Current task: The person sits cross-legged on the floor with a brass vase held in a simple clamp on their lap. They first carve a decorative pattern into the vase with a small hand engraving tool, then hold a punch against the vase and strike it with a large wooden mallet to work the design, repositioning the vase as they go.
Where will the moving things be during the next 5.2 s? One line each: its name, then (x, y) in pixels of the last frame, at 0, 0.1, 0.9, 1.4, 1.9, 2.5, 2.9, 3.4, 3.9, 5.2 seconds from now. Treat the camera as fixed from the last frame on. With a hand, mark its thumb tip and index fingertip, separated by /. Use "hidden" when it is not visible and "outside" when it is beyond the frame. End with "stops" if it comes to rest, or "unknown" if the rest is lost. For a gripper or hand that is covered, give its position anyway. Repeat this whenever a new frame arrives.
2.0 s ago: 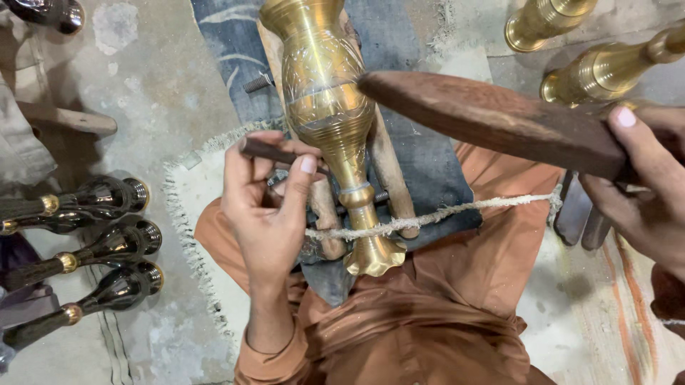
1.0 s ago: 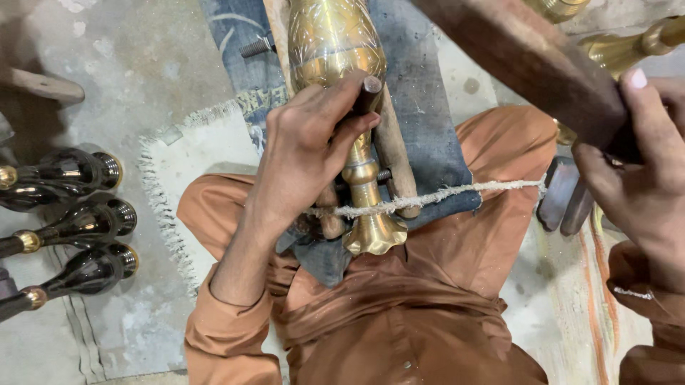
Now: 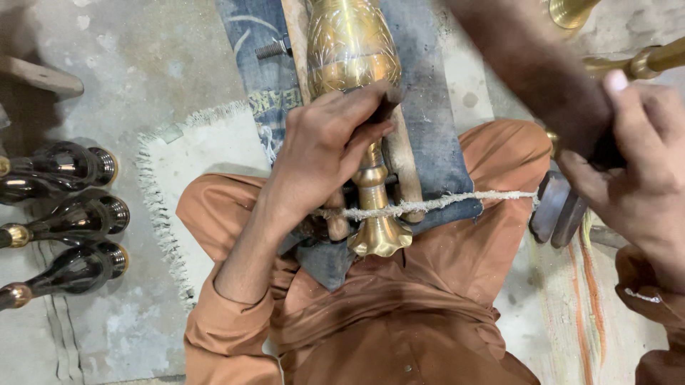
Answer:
large wooden mallet: (535, 70) (493, 92) (481, 99) (553, 60) (481, 110) (479, 110) (501, 103) (471, 117) (488, 93) (521, 74)
small metal engraving punch: (383, 107) (384, 109) (385, 115) (385, 116) (385, 123) (385, 125) (385, 127) (376, 133) (368, 138) (379, 122)
left hand: (392, 127)/(394, 91) (390, 126)/(392, 90) (393, 131)/(395, 101) (391, 134)/(391, 103) (394, 140)/(396, 113) (388, 140)/(393, 108) (383, 145)/(390, 118) (381, 150)/(379, 123) (373, 153)/(372, 130) (391, 143)/(389, 111)
right hand: (570, 142)/(602, 84) (574, 142)/(610, 78) (567, 147)/(599, 79) (570, 153)/(609, 76) (567, 157)/(595, 88) (577, 151)/(588, 86) (572, 157)/(571, 97) (573, 154)/(595, 89) (565, 150)/(582, 80) (588, 150)/(626, 88)

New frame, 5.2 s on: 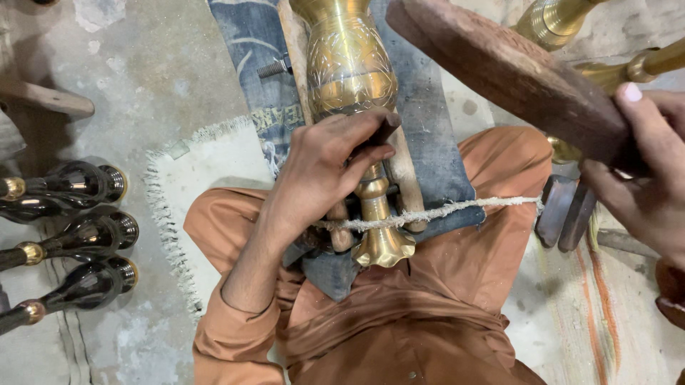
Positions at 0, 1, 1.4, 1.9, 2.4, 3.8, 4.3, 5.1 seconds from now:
large wooden mallet: (519, 81) (454, 117) (467, 88) (416, 94) (475, 102) (491, 98) (432, 140) (440, 137)
small metal engraving punch: (380, 133) (350, 139) (347, 138) (345, 143) (334, 140) (372, 136) (375, 140) (384, 140)
left hand: (392, 153)/(389, 121) (373, 150)/(357, 136) (369, 146)/(351, 126) (363, 151)/(348, 130) (359, 149)/(343, 129) (372, 156)/(375, 126) (374, 156)/(379, 126) (380, 159)/(390, 130)
right hand: (590, 153)/(623, 92) (566, 140)/(542, 91) (588, 126)/(594, 67) (544, 122)/(519, 65) (536, 167)/(553, 108) (484, 176)/(521, 119) (483, 181)/(520, 134) (487, 185)/(509, 138)

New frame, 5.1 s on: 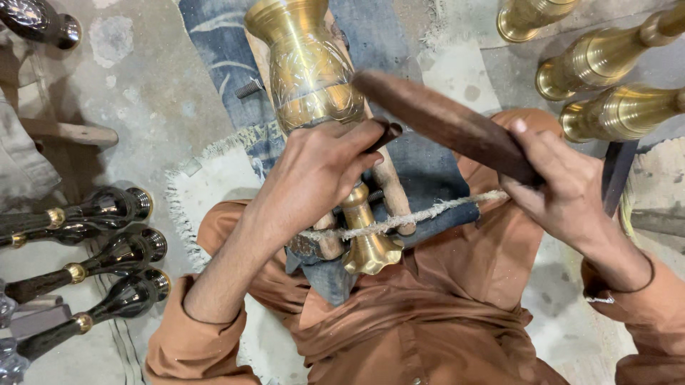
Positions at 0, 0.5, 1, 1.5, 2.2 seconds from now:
large wooden mallet: (449, 125) (483, 87) (438, 127) (481, 97) (443, 132)
right hand: (505, 171)/(523, 119) (499, 161)/(538, 95) (505, 163)/(527, 107) (503, 169)/(543, 108) (505, 172)/(542, 119)

